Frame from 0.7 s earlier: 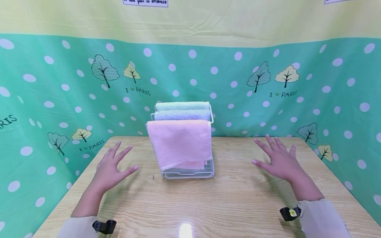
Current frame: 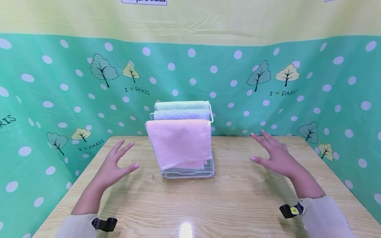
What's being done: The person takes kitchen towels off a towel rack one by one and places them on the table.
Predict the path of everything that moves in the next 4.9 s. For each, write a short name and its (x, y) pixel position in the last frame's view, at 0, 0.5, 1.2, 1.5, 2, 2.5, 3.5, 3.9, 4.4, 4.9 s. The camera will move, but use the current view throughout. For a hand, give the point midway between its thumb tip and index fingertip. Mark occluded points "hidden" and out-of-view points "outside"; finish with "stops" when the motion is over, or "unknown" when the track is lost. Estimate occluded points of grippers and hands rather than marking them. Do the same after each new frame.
left hand: (131, 155) (133, 152) (136, 148) (136, 147) (138, 147) (140, 146) (141, 144) (143, 142) (143, 140) (145, 139)
right hand: (251, 146) (249, 145) (245, 142) unknown

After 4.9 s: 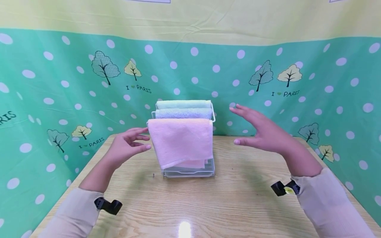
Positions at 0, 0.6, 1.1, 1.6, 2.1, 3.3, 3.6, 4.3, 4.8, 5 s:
right hand: (231, 126) (227, 127) (222, 126) (216, 126) (209, 127) (188, 125) (185, 123) (180, 124) stops

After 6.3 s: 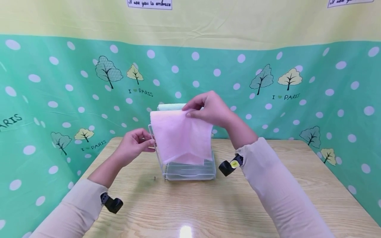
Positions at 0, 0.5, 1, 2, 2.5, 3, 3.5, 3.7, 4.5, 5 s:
pink towel: (182, 136) (184, 132) (187, 129) (199, 116) (207, 106) (213, 101) (224, 96) (233, 94) (264, 98) (263, 108)
right hand: (183, 113) (188, 109) (194, 106) (215, 93) (229, 82) (240, 76) (251, 69) (259, 64) (291, 66) (288, 81)

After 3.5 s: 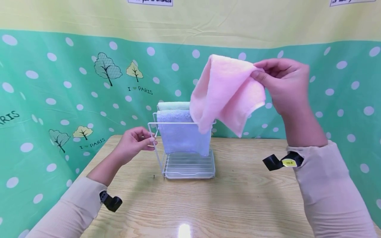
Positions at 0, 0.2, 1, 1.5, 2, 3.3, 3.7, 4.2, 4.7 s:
pink towel: (226, 94) (235, 93) (265, 97) (264, 107) (259, 118) (245, 137) (240, 143) (241, 147) (246, 151)
right hand: (253, 67) (261, 62) (293, 65) (290, 80) (281, 94) (261, 118) (254, 126) (257, 134) (266, 142)

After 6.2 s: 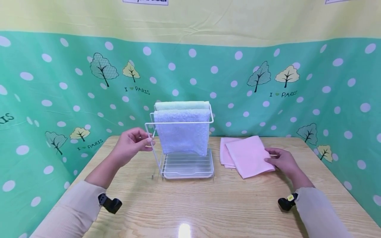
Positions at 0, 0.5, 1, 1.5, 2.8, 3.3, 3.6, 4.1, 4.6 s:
pink towel: (246, 157) (241, 154) stops
right hand: (265, 155) (257, 153) (257, 151) (256, 147) (248, 141) (246, 139) (244, 136) (242, 129) (238, 122)

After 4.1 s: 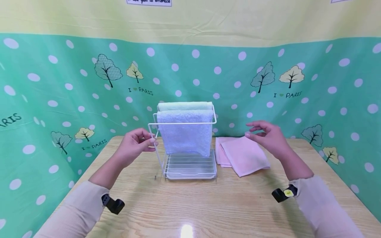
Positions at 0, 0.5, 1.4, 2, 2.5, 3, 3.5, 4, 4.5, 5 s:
right hand: (245, 130) (241, 123) (227, 115) (219, 110) (213, 107) (208, 106) (202, 109) (198, 110) (195, 111) (190, 114)

